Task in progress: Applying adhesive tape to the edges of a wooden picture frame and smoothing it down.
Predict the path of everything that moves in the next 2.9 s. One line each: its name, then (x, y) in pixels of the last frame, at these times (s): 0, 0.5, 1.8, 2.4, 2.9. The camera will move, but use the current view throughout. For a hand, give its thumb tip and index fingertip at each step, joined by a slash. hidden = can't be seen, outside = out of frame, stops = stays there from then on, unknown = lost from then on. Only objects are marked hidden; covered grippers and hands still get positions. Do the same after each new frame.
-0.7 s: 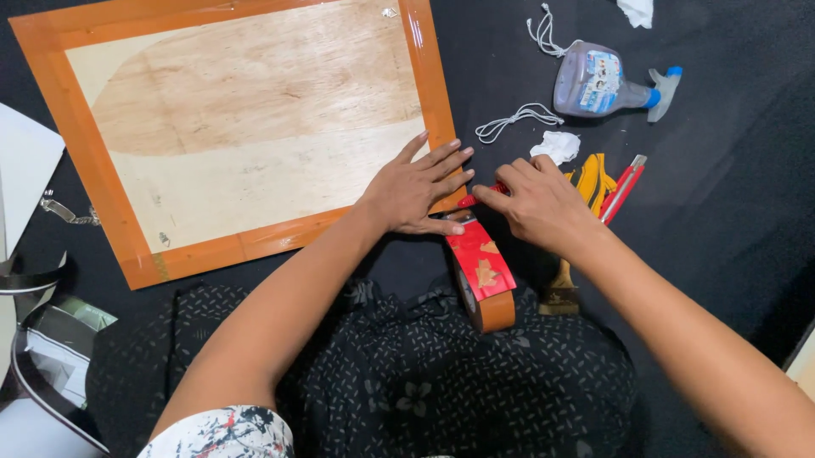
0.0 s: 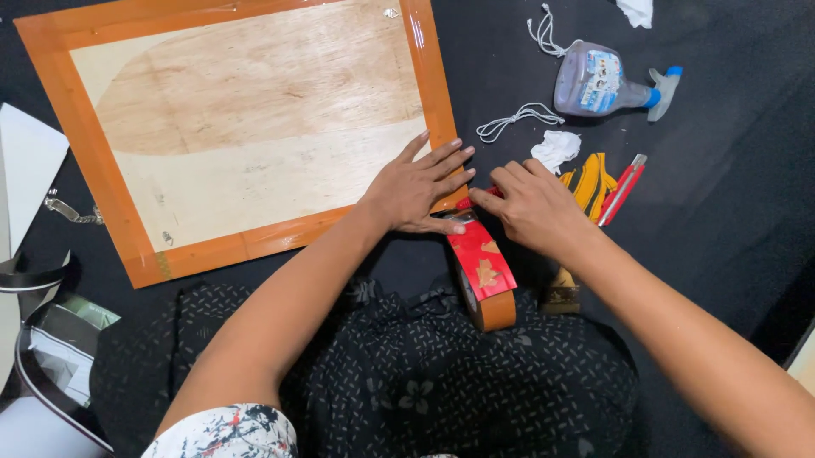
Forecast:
red utility knife with black knob: (492, 195) (496, 197) (572, 165) (581, 171) (581, 171)
red tape dispenser with brown tape roll: (481, 271) (481, 271) (481, 271) (565, 260) (624, 265)
left hand: (467, 234)/(472, 172) (466, 235)/(472, 170) (469, 234)/(475, 169) (476, 201)/(480, 155) (467, 194)/(478, 151)
right hand: (496, 201)/(473, 192) (506, 206)/(482, 194) (578, 176)/(573, 149) (574, 276)/(597, 218) (642, 292)/(641, 282)

